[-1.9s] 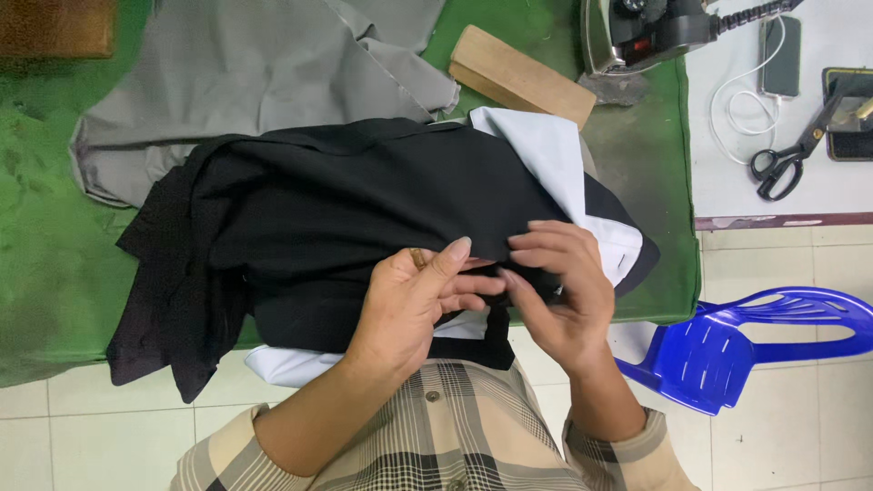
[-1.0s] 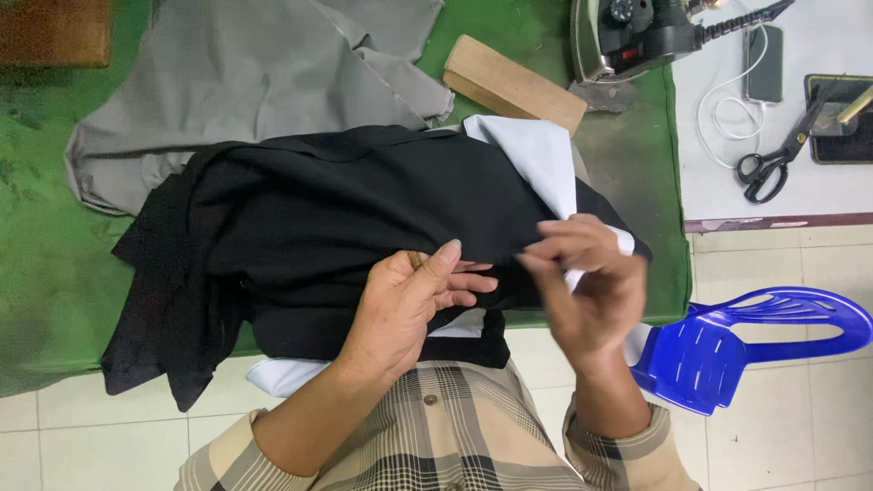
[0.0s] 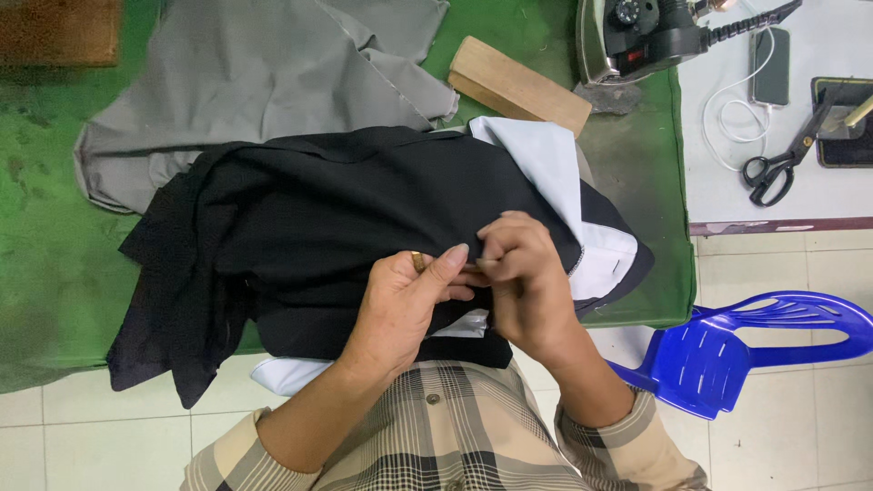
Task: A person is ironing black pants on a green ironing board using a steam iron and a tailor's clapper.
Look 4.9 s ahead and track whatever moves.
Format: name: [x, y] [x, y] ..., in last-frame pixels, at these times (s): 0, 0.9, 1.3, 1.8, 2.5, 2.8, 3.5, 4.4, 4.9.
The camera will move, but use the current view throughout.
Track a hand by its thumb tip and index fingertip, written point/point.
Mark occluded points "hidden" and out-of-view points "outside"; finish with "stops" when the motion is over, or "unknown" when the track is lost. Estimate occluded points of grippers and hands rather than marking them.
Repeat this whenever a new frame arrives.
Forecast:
left hand: [463, 257]/[474, 275] [458, 254]/[472, 272] [464, 261]/[477, 279] [469, 254]/[477, 279] [481, 280]/[476, 293] [487, 261]/[486, 252] [480, 243]/[488, 255] [477, 242]/[482, 261] [480, 248]/[481, 266]
right hand: [490, 257]/[497, 281] [547, 253]/[541, 265] [499, 276]/[504, 264] [509, 253]/[505, 265] [519, 258]/[509, 251] [534, 252]/[534, 275] [524, 258]/[545, 245] [528, 259]/[560, 256] [513, 257]/[518, 257]

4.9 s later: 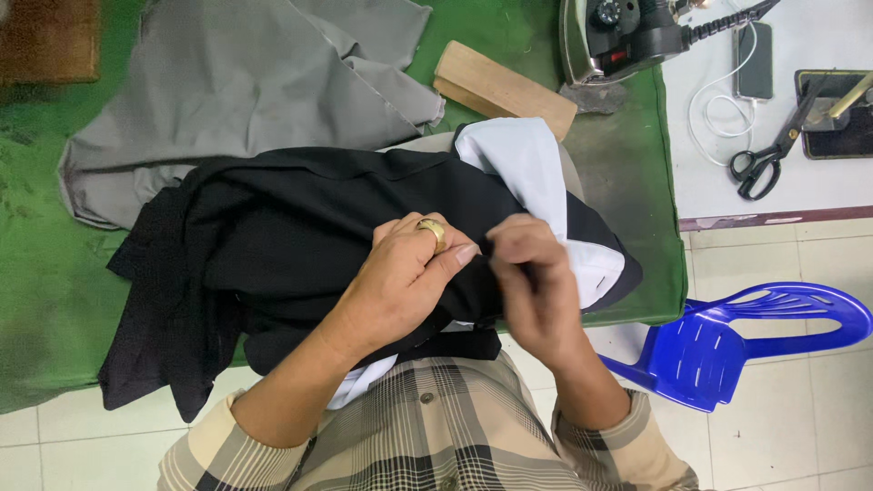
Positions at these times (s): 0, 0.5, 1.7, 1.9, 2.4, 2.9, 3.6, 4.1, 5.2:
black pants with white lining: [360, 241] [360, 240] [375, 226] [376, 231] [384, 234] [383, 237] [379, 235] [377, 235] [388, 244]
left hand: [468, 253]/[470, 270] [466, 247]/[473, 262] [481, 274]/[473, 276] [500, 320]/[505, 328] [486, 278]/[497, 297] [486, 280]/[490, 313] [485, 281]/[489, 312] [473, 279]/[478, 298] [497, 264]/[505, 278]
right hand: [502, 260]/[506, 260] [486, 258]/[491, 271] [533, 265]/[526, 265] [546, 271]/[537, 279] [527, 286]/[533, 285] [504, 280]/[505, 278] [555, 267]/[573, 289] [553, 283]/[568, 274] [529, 285]/[562, 272]

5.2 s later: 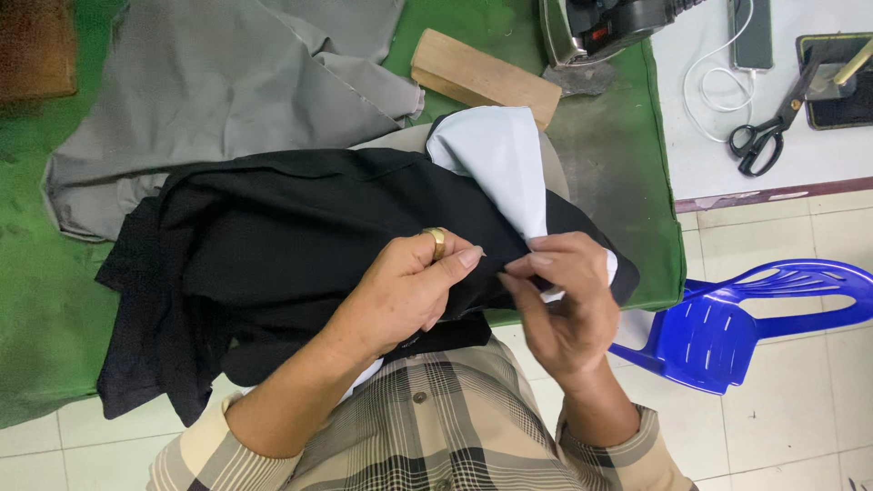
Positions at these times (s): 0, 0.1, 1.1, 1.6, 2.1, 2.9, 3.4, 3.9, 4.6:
black pants with white lining: [356, 245] [357, 246] [350, 244] [351, 243] [352, 254] [286, 250] stops
left hand: [471, 260]/[482, 273] [471, 264]/[481, 278] [470, 260]/[478, 279] [467, 244]/[473, 259] [303, 174]/[330, 192] [406, 317]/[406, 307] [367, 241]/[374, 279] [364, 251]/[380, 284] [375, 257]/[395, 283]
right hand: [503, 280]/[534, 266] [491, 279]/[525, 260] [489, 269]/[491, 275] [524, 260]/[535, 255] [484, 222]/[469, 201] [430, 219]/[416, 233] [434, 248]/[426, 258] [409, 261]/[423, 263] [453, 246]/[464, 241]

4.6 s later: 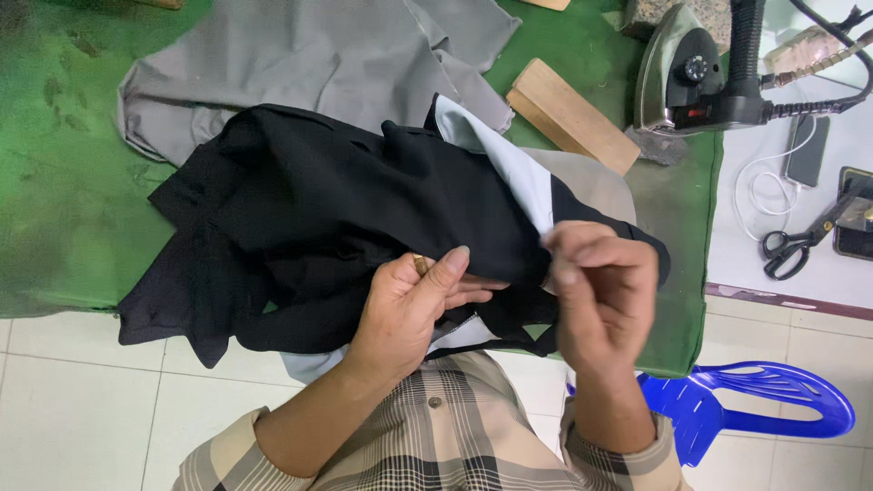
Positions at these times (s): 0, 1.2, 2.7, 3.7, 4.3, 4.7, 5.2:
black pants with white lining: [382, 229] [382, 228] [400, 234] [400, 238] [395, 237] stops
left hand: [468, 260]/[477, 289] [460, 275]/[468, 293] [519, 274]/[524, 288] [518, 269]/[520, 287] [507, 266]/[515, 281] [513, 269]/[518, 283] [515, 264]/[515, 278]
right hand: [558, 273]/[575, 272] [663, 211]/[659, 221] [569, 281]/[558, 309] [569, 294]/[600, 329] [563, 287]/[584, 317] [530, 277]/[528, 302] [525, 298]/[524, 314]

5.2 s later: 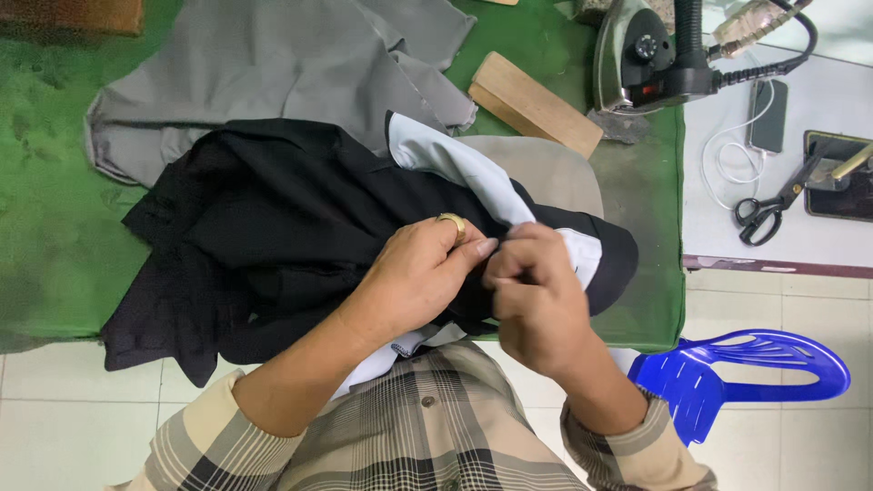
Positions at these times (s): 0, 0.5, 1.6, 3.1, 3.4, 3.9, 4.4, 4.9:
black pants with white lining: [363, 232] [366, 230] [381, 235] [377, 236] [380, 236] [374, 232] stops
left hand: [485, 246]/[488, 261] [482, 231]/[460, 258] [494, 282]/[489, 261] [483, 284]/[481, 269] [474, 274]/[478, 266] [441, 265]/[437, 277] [422, 237]/[404, 252] [437, 246]/[423, 257]
right hand: [501, 280]/[501, 296] [527, 263]/[541, 238] [539, 274]/[535, 289] [530, 281]/[535, 277] [553, 284]/[556, 286] [633, 247]/[616, 253] [546, 271]/[531, 275] [513, 266]/[522, 253]

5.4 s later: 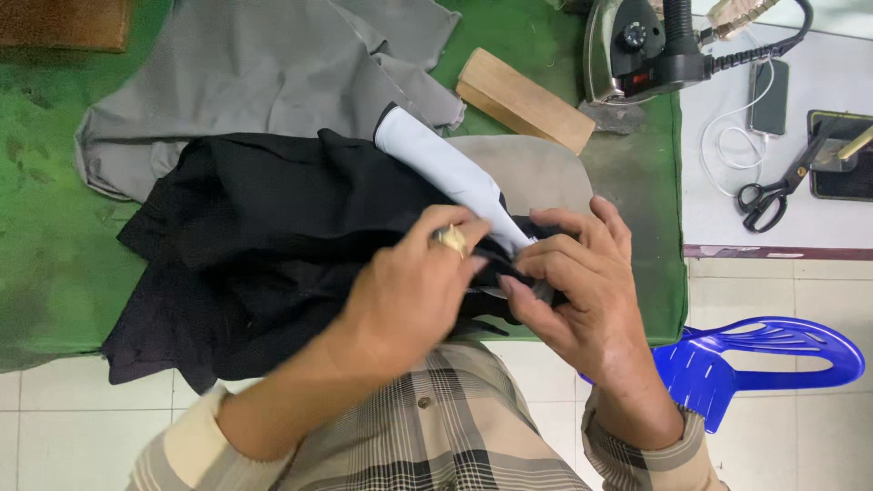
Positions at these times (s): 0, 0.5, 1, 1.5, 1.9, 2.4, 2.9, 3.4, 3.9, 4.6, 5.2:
black pants with white lining: [357, 240] [354, 237] [346, 239] stops
left hand: [479, 276]/[488, 236] [481, 266]/[467, 279] [481, 255]/[468, 278] [475, 260]/[487, 278] [475, 258]/[484, 274] [468, 255]/[478, 272] [462, 254]/[472, 265] [465, 246]/[468, 262] [462, 240]/[465, 258] [458, 237]/[463, 249] [454, 237]/[441, 278]
right hand: [504, 286]/[523, 292] [528, 279]/[525, 297] [524, 287]/[530, 293] [506, 271]/[505, 285] [495, 282]/[501, 300] [518, 268]/[536, 289] [531, 263]/[549, 290] [496, 261]/[499, 290] [482, 289]/[502, 249] [523, 247]/[523, 260] [592, 211]/[592, 212]

